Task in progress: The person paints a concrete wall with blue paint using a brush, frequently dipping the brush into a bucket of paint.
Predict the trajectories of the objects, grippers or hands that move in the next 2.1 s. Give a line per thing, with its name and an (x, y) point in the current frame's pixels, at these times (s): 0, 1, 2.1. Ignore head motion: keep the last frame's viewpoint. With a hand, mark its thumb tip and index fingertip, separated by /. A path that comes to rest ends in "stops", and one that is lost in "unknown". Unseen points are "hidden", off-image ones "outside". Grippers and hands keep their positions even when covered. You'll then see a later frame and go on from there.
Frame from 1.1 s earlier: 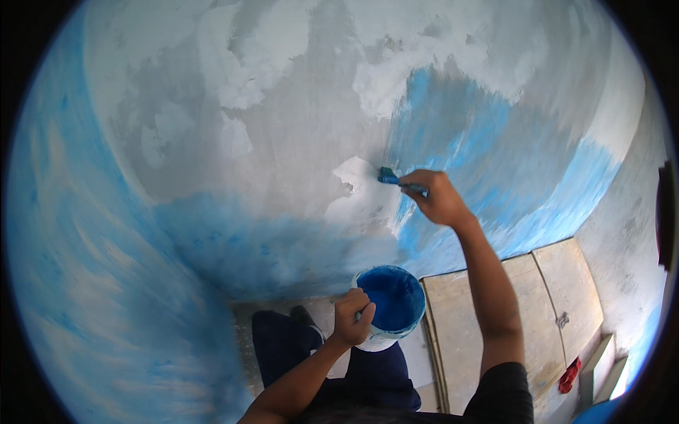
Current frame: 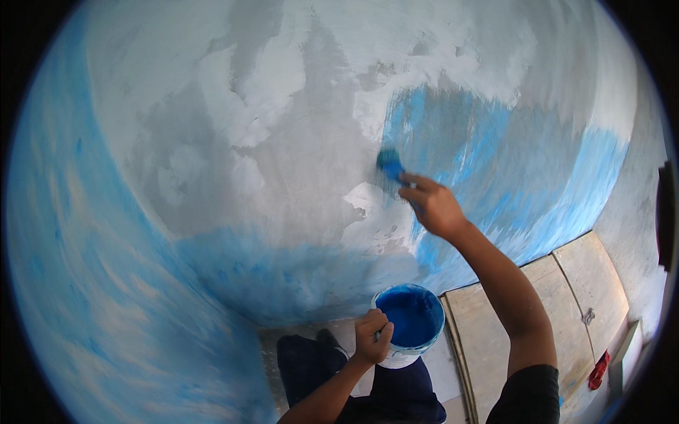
blue paintbrush: (397, 173) (408, 158) (422, 264)
right hand: (415, 193)/(405, 187) (418, 182)/(414, 173) (425, 269)/(423, 266)

